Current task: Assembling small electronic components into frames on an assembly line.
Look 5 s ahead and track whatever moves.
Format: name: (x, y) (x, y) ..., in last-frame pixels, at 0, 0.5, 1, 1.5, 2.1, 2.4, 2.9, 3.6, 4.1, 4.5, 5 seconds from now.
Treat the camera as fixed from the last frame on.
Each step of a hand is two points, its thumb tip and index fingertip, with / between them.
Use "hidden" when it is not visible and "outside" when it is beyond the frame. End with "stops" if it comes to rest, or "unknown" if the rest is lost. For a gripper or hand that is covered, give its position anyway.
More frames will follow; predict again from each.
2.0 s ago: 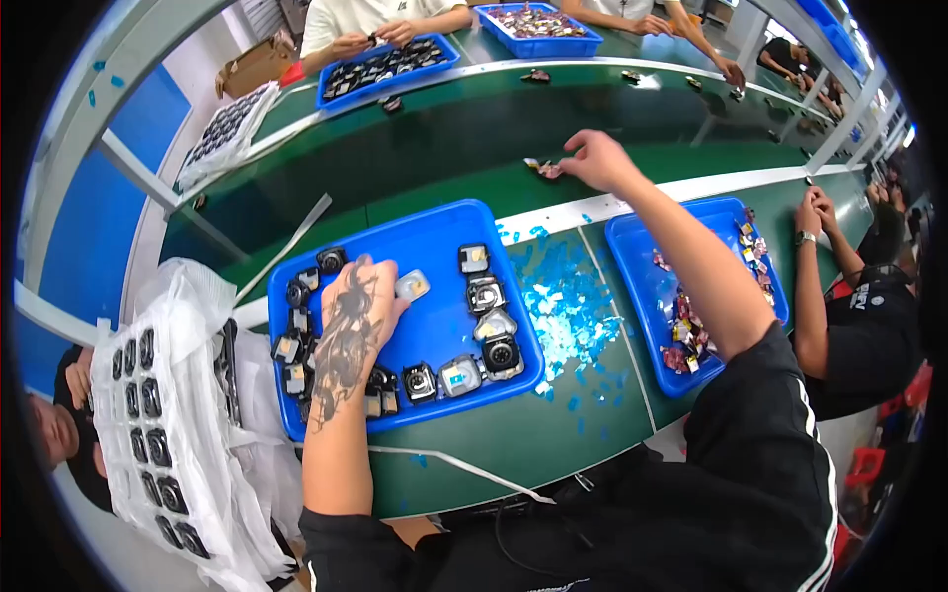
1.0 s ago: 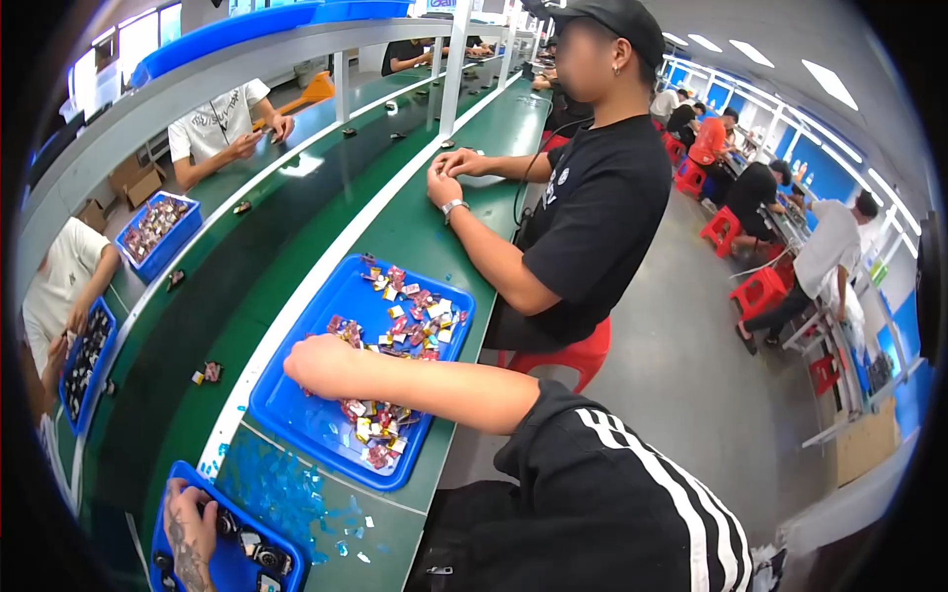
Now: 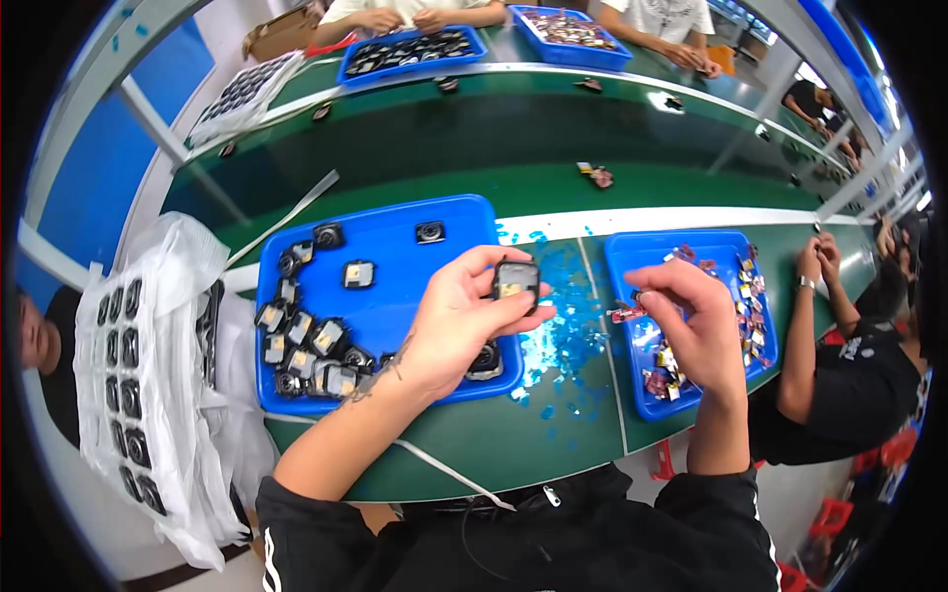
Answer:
black watch case: (515, 283) (492, 277) (483, 273) (520, 295) (539, 328) (519, 315) (510, 293) (535, 292) (539, 299) (515, 279) (525, 304)
red circuit board with battery: (627, 312) (560, 289) (532, 317) (542, 322) (557, 328) (549, 336) (512, 338) (524, 320) (533, 324) (526, 312) (544, 329)
left hand: (532, 292)/(525, 258) (517, 288)/(516, 266) (496, 277)/(502, 253) (552, 350)/(560, 322) (548, 359)/(556, 345) (553, 352)/(553, 333) (526, 309)/(514, 253) (538, 335)/(548, 275) (532, 335)/(546, 281) (521, 321)/(543, 285) (534, 333)/(552, 311)
right hand: (647, 294)/(634, 277) (604, 290)/(597, 280) (580, 332)/(575, 316) (575, 332)/(579, 319) (572, 325)/(576, 328) (581, 339)/(578, 315) (573, 316)/(561, 292) (557, 317)/(558, 306) (565, 324)/(567, 315) (569, 335)/(573, 317) (578, 329)/(576, 320)

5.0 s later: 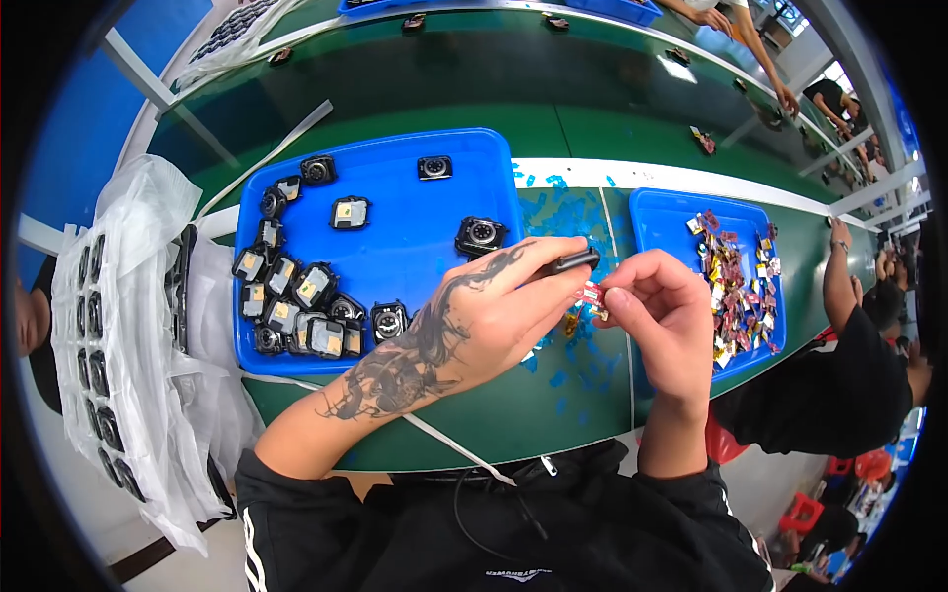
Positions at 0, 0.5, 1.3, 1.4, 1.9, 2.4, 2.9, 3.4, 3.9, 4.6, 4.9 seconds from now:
black watch case: (569, 263) (571, 261) (536, 278) (534, 279) (563, 112) (691, 128) stops
red circuit board with battery: (592, 297) (579, 284) (531, 275) (528, 275) (548, 105) (688, 126) stops
black watch case: hidden hidden hidden hidden hidden hidden hidden hidden (452, 203) (538, 207) (535, 218)
left hand: (556, 293)/(581, 270) (567, 300)/(583, 257) (564, 285)/(584, 239) (565, 282)/(587, 238) (350, 204)/(333, 170) (341, 283)/(346, 224) (330, 294)/(321, 239) (344, 232)/(344, 212) (442, 201)/(437, 184) (546, 205)/(554, 180) (545, 213)/(554, 191)
right hand: (607, 294)/(605, 283) (588, 292)/(611, 269) (579, 278)/(602, 226) (584, 275)/(605, 223) (588, 114)/(592, 95) (667, 125)/(666, 120) (736, 254)/(742, 237) (719, 272)/(702, 243) (710, 251)/(708, 234) (720, 257)/(710, 244) (718, 275)/(717, 265)

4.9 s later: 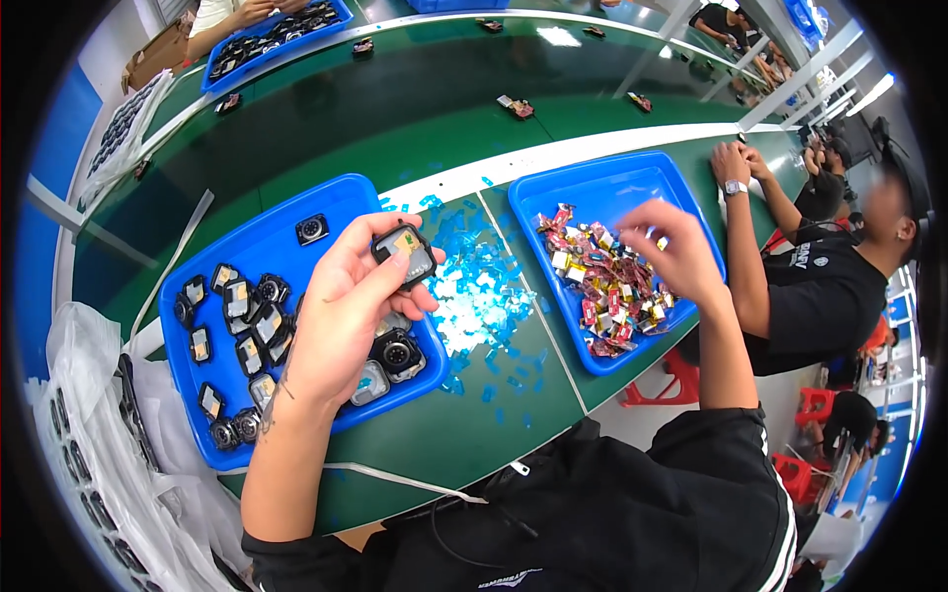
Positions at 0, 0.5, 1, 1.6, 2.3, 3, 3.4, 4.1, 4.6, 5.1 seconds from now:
black watch case: (403, 255) (418, 267) (436, 283) (455, 298) (455, 299) (458, 277) (470, 269) (471, 270) (460, 257) (461, 282)
red circuit board with battery: hidden (600, 259) (573, 314) (506, 325) (513, 332) (472, 321) (484, 326) (475, 332) (476, 315) (495, 316)
left hand: (407, 250)/(417, 219) (426, 261)/(434, 233) (480, 314)/(496, 273) (499, 336)/(497, 314) (495, 321)/(495, 316) (461, 304)/(457, 234) (472, 307)/(467, 248) (465, 309)/(463, 239) (464, 291)/(448, 223) (461, 317)/(494, 280)
right hand: (627, 237)/(623, 227) (596, 272)/(600, 259) (593, 291)/(580, 278) (521, 310)/(528, 297) (525, 296)/(505, 282) (493, 299)/(489, 283) (493, 288)/(492, 273) (490, 292)/(488, 277) (481, 312)/(523, 269) (516, 303)/(514, 278)

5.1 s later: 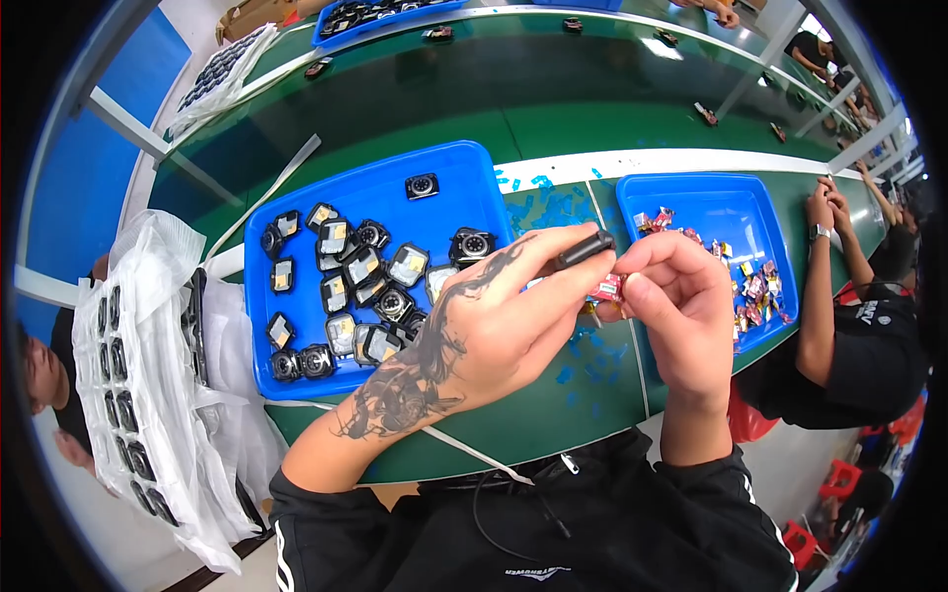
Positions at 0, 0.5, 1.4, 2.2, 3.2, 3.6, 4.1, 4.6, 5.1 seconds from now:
black watch case: (582, 250) (575, 279) (577, 268) (601, 128) stops
red circuit board with battery: (607, 289) (604, 291) (574, 285) (596, 125) stops
black watch case: hidden hidden hidden hidden (502, 237) (525, 257) (562, 264) (542, 302) (551, 304)
red circuit board with battery: hidden hidden hidden hidden hidden (705, 265) (628, 321) (599, 312) (598, 334)
left hand: (567, 289)/(609, 257) (569, 305)/(581, 292) (574, 294)/(590, 227) (453, 221)/(434, 199) (511, 192)/(552, 210) (551, 244)/(558, 213) (605, 335)/(616, 288) (599, 316)/(595, 304) (602, 316)/(601, 315)
right hand: (622, 285)/(624, 261) (618, 291)/(622, 279) (585, 290)/(597, 233) (588, 120)/(594, 110) (701, 235)/(704, 231) (706, 228)/(708, 226) (655, 285)/(668, 278) (621, 298)/(632, 292) (614, 304)/(604, 281)

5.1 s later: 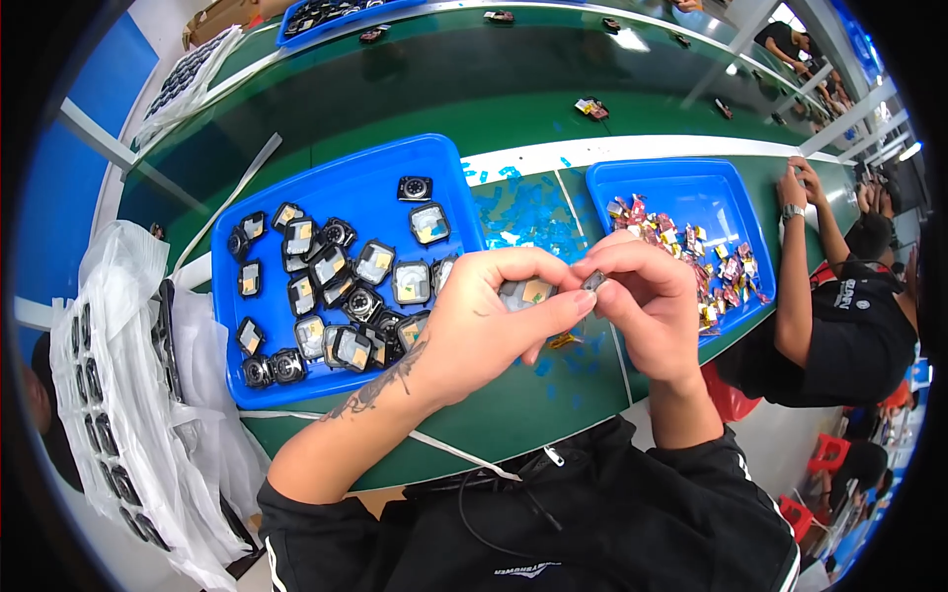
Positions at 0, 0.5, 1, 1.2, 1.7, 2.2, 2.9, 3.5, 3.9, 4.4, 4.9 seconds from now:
black watch case: (527, 295) (494, 231) (548, 226) (560, 224) (562, 235) (559, 217) (547, 281) (565, 251) (534, 254) (522, 124) (604, 118)
red circuit board with battery: (578, 323) (529, 310) (558, 293) (568, 295) (564, 299) (583, 258) (554, 301) (584, 265) (543, 261) (513, 117) (602, 114)
black watch case: (430, 223) (430, 223) (430, 223) (430, 223) (430, 223) (430, 223) (430, 223) (430, 223) (430, 223) (441, 212) (456, 197)
left hand: (580, 304)/(579, 304) (499, 212)/(514, 187) (536, 258)/(546, 203) (542, 268)/(553, 200) (538, 278)/(549, 211) (527, 263)/(555, 217) (547, 314)/(563, 300) (550, 284)/(571, 233) (541, 274)/(534, 194) (437, 235)/(439, 213) (464, 199)/(464, 167)
right hand: (592, 291)/(581, 269) (560, 275)/(565, 254) (560, 252)/(571, 246) (562, 257)/(569, 245) (561, 258)/(574, 253) (586, 281)/(602, 253) (579, 298)/(594, 257) (576, 276)/(604, 216) (558, 266)/(573, 204) (529, 123)/(538, 102) (565, 138)/(563, 141)

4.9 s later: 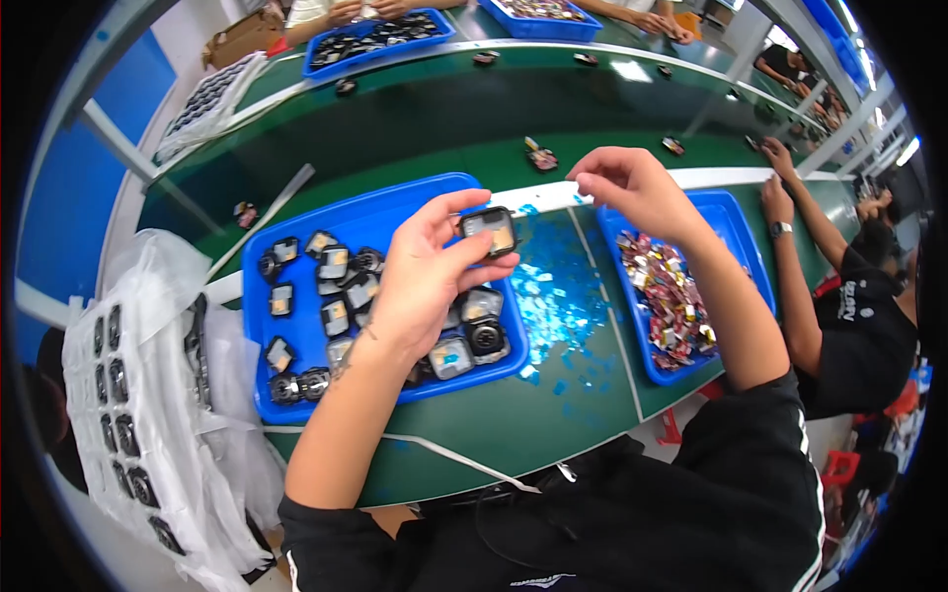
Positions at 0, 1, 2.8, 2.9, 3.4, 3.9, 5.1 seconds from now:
black watch case: (487, 232) (543, 273) (573, 265) (574, 266) (581, 278) (598, 293) (585, 274)
red circuit board with battery: hidden (609, 317) (578, 319) (575, 322) (583, 330) (587, 343) (587, 299)
left hand: (494, 234)/(493, 205) (578, 313)/(586, 282) (568, 299)/(573, 247) (566, 300)/(571, 246) (568, 309)/(577, 256) (569, 298)/(591, 262) (574, 311)/(577, 244)
right hand: (580, 179)/(577, 181) (631, 293)/(637, 289) (580, 283)/(586, 270) (580, 288)/(584, 276) (588, 295)/(596, 300) (590, 293)/(634, 279) (586, 307)/(596, 275)

